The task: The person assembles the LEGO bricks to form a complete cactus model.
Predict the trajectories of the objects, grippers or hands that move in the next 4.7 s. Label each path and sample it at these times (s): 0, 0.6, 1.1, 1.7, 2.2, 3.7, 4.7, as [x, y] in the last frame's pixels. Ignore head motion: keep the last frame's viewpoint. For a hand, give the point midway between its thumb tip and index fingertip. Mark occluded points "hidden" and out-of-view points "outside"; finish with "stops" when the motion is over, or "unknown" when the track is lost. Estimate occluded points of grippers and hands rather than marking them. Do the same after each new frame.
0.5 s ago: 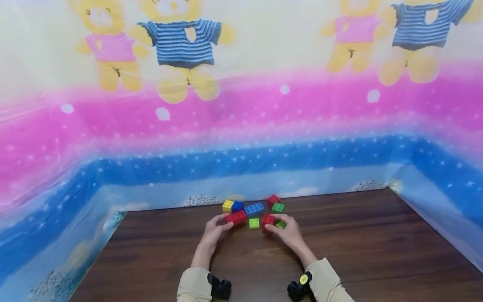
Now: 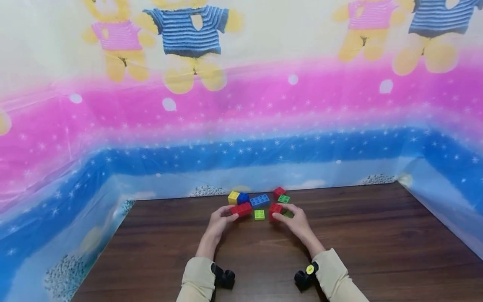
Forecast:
long red brick: [241, 210] [241, 209] [241, 208] [241, 208] [245, 208] [263, 214] [264, 220]
small red brick: [276, 211] [271, 210] [263, 220] [260, 229] [260, 229] [261, 231] [260, 233]
left hand: [231, 207] [230, 206] [230, 206] [230, 205] [233, 204] [249, 209] [251, 215]
right hand: [267, 206] [263, 206] [256, 214] [254, 221] stops

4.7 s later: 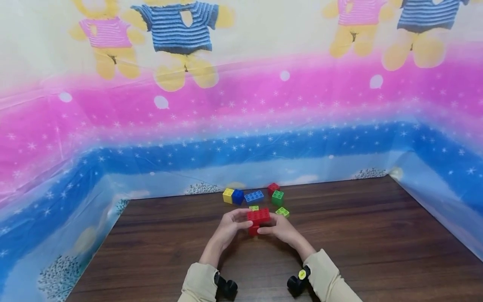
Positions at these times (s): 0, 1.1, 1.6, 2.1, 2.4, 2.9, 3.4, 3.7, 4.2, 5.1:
right hand: [250, 218] [251, 218] [251, 219] [251, 219] [251, 219] [250, 219] [251, 219] [251, 219] [257, 216] [267, 204]

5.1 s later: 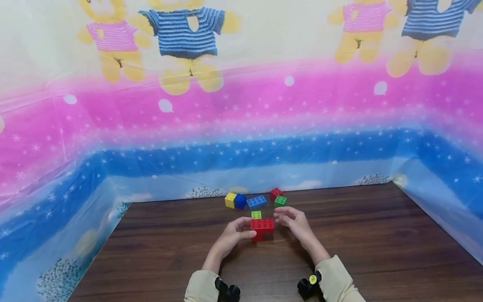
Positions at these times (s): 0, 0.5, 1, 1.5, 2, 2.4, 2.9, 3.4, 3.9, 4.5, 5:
lime green square brick: [285, 220] [284, 221] [286, 217] [287, 217] [284, 215] [282, 214] [277, 209] [265, 212] [259, 217] stops
right hand: [269, 209] [274, 206] [275, 212] [276, 214] [274, 212] [272, 210] [267, 205] [254, 209] [249, 212] stops

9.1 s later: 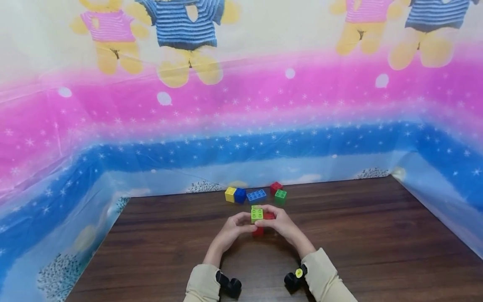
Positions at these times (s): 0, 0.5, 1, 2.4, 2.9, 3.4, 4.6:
right hand: [249, 211] [249, 211] [249, 210] [257, 188] [254, 187] [254, 189] [253, 194]

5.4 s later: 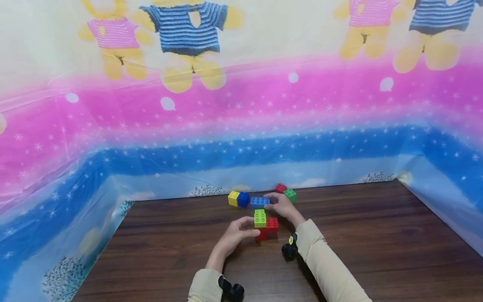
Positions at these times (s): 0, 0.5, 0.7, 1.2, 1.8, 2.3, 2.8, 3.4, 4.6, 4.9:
long light blue brick: [260, 201] [263, 199] [261, 199] [258, 193] [252, 197] [252, 205] [253, 211] [253, 212] stops
right hand: [257, 199] [258, 197] [257, 195] [254, 190] [250, 193] [250, 200] [251, 206] [251, 207] stops

